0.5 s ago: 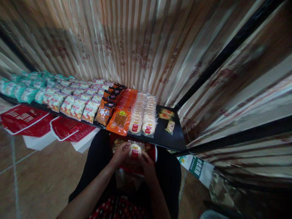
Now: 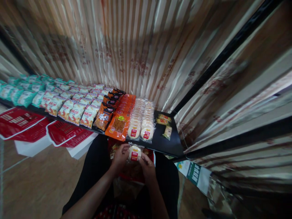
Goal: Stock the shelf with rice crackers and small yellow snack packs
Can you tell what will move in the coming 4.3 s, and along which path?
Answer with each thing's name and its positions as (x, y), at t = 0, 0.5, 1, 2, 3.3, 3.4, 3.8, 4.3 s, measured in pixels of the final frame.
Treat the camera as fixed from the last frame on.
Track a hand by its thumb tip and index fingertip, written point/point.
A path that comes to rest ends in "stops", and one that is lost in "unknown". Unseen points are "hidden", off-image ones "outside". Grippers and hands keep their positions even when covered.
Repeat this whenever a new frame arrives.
round rice cracker pack with red label: (135, 154) (143, 147) (146, 141) (146, 138) stops
left hand: (130, 151)/(129, 147) (139, 151)/(140, 144) (142, 146)/(143, 138) (145, 144)/(148, 139) stops
right hand: (138, 157)/(137, 152) (148, 149)/(148, 145) (151, 143)/(151, 140) (151, 140)/(151, 138) (152, 138)/(153, 134) (151, 138)/(153, 134) (152, 137)/(155, 133) (156, 130)/(157, 127)

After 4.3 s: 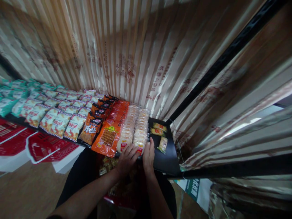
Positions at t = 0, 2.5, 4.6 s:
left hand: (136, 158)/(139, 154) (115, 176)/(116, 173) (113, 170)/(112, 168)

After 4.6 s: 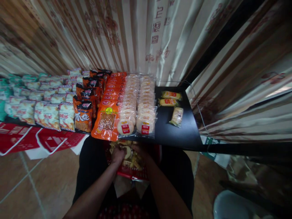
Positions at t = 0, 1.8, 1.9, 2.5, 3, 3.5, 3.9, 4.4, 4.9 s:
round rice cracker pack with red label: (127, 151) (127, 155) (129, 155) (134, 159) (137, 163) (141, 163) (141, 162) (142, 161) (143, 163)
left hand: (124, 149)/(123, 147) (126, 154)/(124, 154) (128, 154)/(126, 154) (130, 159)/(128, 156) (131, 160)/(130, 156) (135, 157)/(131, 150) (134, 156)/(130, 150) (132, 157)/(131, 152) (134, 160)/(133, 156)

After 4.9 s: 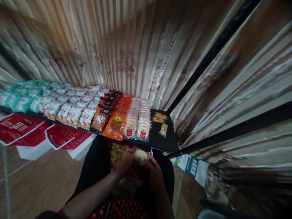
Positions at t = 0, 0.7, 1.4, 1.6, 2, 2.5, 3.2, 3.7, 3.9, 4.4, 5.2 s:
round rice cracker pack with red label: (141, 157) (136, 157) (141, 156) (142, 156) (142, 156) (143, 152) (142, 143) (143, 140) (143, 139) (143, 138) (143, 135)
left hand: (134, 156)/(133, 153) (133, 151)/(133, 155) (138, 154)/(135, 146) (139, 157)/(136, 147) (141, 160)/(137, 155) (142, 157)/(139, 153) (138, 150)/(138, 144) (136, 145)/(138, 138) (137, 144)/(138, 137) (138, 144)/(138, 135) (139, 140)/(138, 132)
right hand: (145, 158)/(145, 153) (138, 166)/(137, 160) (147, 164)/(143, 162) (150, 162)/(146, 161) (151, 153)/(147, 154) (148, 154)/(148, 151) (147, 145)/(148, 140) (147, 140)/(148, 137) (147, 139)/(148, 136) (148, 139)/(148, 135) (148, 136)/(148, 133)

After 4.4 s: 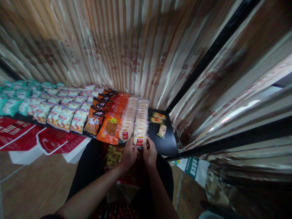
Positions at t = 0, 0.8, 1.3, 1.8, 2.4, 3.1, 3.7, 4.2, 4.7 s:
round rice cracker pack with red label: (140, 141) (140, 137) (140, 137) (140, 135) (140, 132) (141, 133) (140, 136) stops
left hand: (135, 147)/(135, 137) (135, 144)/(135, 134) (139, 146)/(141, 141) (139, 143)/(141, 144) (138, 140)/(141, 141) (139, 141)/(141, 139) (136, 146)/(138, 142) (125, 136)/(121, 127) (128, 136)/(126, 126)
right hand: (144, 142)/(145, 137) (145, 139)/(146, 135) (144, 139)/(146, 135) (144, 132)/(149, 128) (145, 130)/(149, 127) (145, 132)/(153, 127) (142, 142)/(143, 135) (139, 135)/(146, 128) (139, 133)/(147, 127)

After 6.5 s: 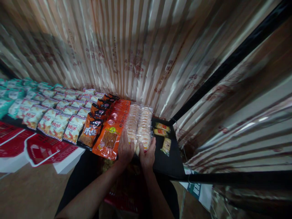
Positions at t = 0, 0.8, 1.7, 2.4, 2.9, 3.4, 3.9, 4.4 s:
round rice cracker pack with red label: (144, 147) (143, 151) (144, 153) stops
left hand: (131, 141)/(126, 131) (131, 142)/(129, 134) (130, 135)/(131, 125) (128, 124)/(127, 118) (132, 118)/(131, 116) (132, 108)/(133, 107) (132, 108)/(132, 106) (134, 109)/(134, 107)
right hand: (142, 144)/(154, 138) (149, 145)/(157, 139) (148, 136)/(153, 131) (155, 131)/(158, 125) (150, 121)/(147, 119) (152, 115)/(150, 112) (151, 114)/(149, 111) (149, 113)/(146, 113)

